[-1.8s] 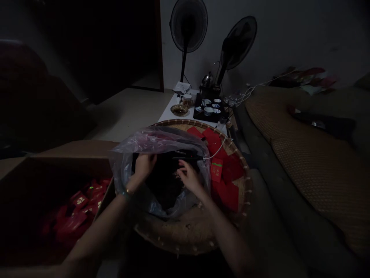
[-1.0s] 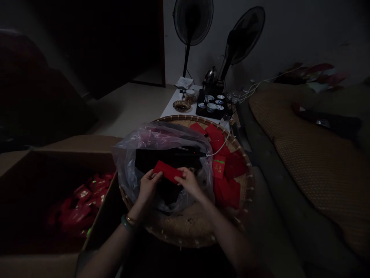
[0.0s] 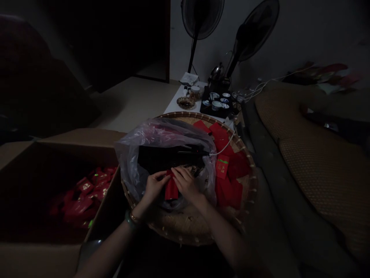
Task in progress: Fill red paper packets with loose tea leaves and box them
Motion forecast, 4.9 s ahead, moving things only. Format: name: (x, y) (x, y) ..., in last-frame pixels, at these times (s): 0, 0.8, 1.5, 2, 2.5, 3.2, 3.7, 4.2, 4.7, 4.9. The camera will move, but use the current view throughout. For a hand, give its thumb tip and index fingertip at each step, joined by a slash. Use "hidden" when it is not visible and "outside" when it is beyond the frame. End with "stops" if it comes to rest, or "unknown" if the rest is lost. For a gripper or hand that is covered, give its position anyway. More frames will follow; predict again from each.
red paper packet: (171, 187) (175, 176) (172, 177) (176, 176) (172, 182) (167, 177) (166, 179) (164, 182) (163, 186) (165, 186)
left hand: (171, 176)/(170, 172) (172, 180)/(173, 175) (166, 176)/(166, 169) (168, 179)/(166, 173) (162, 170)/(167, 170) (169, 182)/(169, 171) (167, 183)/(166, 171) (159, 179)/(166, 174) (154, 182)/(160, 175) (155, 183)/(162, 181)
right hand: (175, 178)/(170, 168) (182, 174)/(181, 175) (179, 181)/(173, 180) (178, 177)/(174, 175) (175, 176)/(169, 178) (183, 162)/(175, 169) (162, 167)/(156, 157) (164, 168)/(156, 158) (164, 167)/(157, 160) (165, 165)/(161, 162)

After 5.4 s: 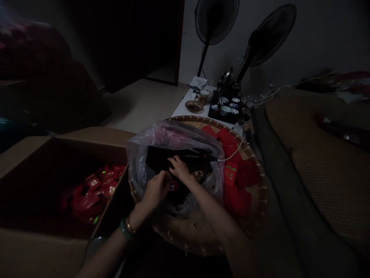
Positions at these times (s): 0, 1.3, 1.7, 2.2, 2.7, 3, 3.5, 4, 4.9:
red paper packet: (173, 186) (176, 179) (175, 179) (174, 178) (174, 178) hidden hidden hidden (173, 181)
handful of dark tea leaves: hidden (192, 172) (186, 172) (186, 172) (183, 173) (181, 175) (180, 174) hidden hidden
left hand: (166, 183)/(171, 178) (174, 176)/(176, 169) (177, 176)/(174, 163) (173, 177)/(172, 162) (174, 179)/(175, 163) (174, 178)/(176, 163) (174, 180)/(177, 164) (174, 180)/(176, 164) (173, 179)/(173, 164)
right hand: (171, 168)/(168, 159) (192, 171)/(190, 166) (181, 179)/(181, 168) (184, 179)/(179, 173) (183, 179)/(177, 172) (183, 180)/(176, 175) (182, 180)/(176, 175) (180, 180)/(174, 174) (179, 187)/(179, 182)

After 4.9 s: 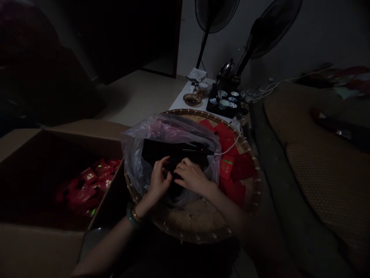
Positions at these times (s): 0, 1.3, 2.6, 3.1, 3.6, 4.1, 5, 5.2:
red paper packet: (169, 175) (180, 177) (182, 177) (181, 171) (181, 173) (183, 173) (178, 166) (185, 160)
left hand: (169, 172)/(169, 158) (185, 186)/(184, 179) (184, 167)/(183, 168) (187, 177)/(185, 169) (187, 178)/(188, 171) (189, 181)/(188, 176) (185, 168)/(183, 165) (193, 167)/(189, 165)
right hand: (175, 180)/(175, 175) (181, 175)/(181, 177) (184, 166)/(187, 168) (184, 167)/(187, 168) (190, 184)/(189, 179) (186, 168)/(187, 169) (197, 163)/(193, 149) (196, 163)/(192, 151)

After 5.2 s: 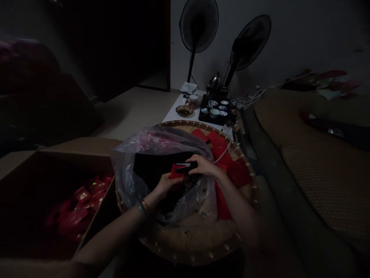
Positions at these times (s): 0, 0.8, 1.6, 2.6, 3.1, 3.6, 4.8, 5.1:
red paper packet: (176, 172) (180, 177) (180, 178) (181, 179) (181, 177) (181, 179) hidden hidden
left hand: (184, 179)/(182, 176) (188, 181)/(185, 179) (188, 182)/(185, 179) (188, 180)/(186, 176) (186, 178)/(185, 177) (184, 174)/(184, 171) (163, 167)/(166, 164) (167, 156)/(169, 150)
right hand: (188, 174)/(184, 162) (188, 168)/(186, 158) (187, 171)/(185, 163) (187, 171)/(186, 164) (187, 165)/(187, 155) (184, 169)/(184, 169) (157, 164)/(151, 163) (178, 138)/(172, 136)

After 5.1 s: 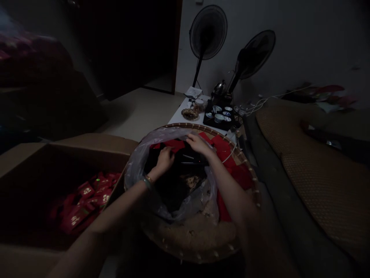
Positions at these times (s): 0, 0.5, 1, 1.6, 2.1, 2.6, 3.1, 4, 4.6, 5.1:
red paper packet: hidden hidden hidden (182, 191) (178, 183) (177, 191) (179, 200) (179, 188) (181, 188) (177, 187)
left hand: (175, 156)/(177, 150) (178, 138)/(178, 136) (177, 151)/(179, 153) (181, 192)/(182, 186) (174, 182)/(170, 175) (174, 183)/(174, 173) (177, 186)/(175, 174) (174, 190)/(176, 188) (176, 198)/(180, 180) (172, 195)/(178, 184)
right hand: (186, 140)/(181, 137) (187, 150)/(181, 147) (190, 173)/(187, 171) (187, 181)/(183, 173) (187, 185)/(190, 180) (182, 189)/(183, 174) (183, 189)/(179, 185) (185, 191)/(182, 186) (184, 184)/(175, 186) (170, 188)/(163, 191)

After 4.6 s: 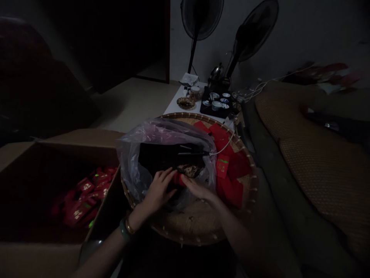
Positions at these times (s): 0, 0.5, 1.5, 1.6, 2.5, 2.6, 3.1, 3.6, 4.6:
red paper packet: (179, 179) (174, 179) (165, 178) (160, 178) (158, 180) (158, 181) (160, 181) (165, 178) (170, 179)
handful of dark tea leaves: hidden hidden hidden hidden (165, 168) (168, 166) (173, 166) (182, 172) (180, 171)
left hand: (174, 189)/(177, 171) (170, 187)/(175, 175) (154, 178)/(159, 176) (149, 178)/(155, 176) (156, 179)/(161, 179) (155, 179)/(161, 176) (158, 176)/(163, 176) (163, 172)/(167, 174) (169, 173)/(176, 168)
right hand: (181, 175)/(173, 177) (167, 180)/(160, 183) (180, 174)/(176, 166) (177, 180)/(178, 164) (166, 171)/(161, 166) (169, 169)/(164, 165) (170, 169)/(168, 164) (186, 163)/(178, 165) (180, 177)/(173, 170)

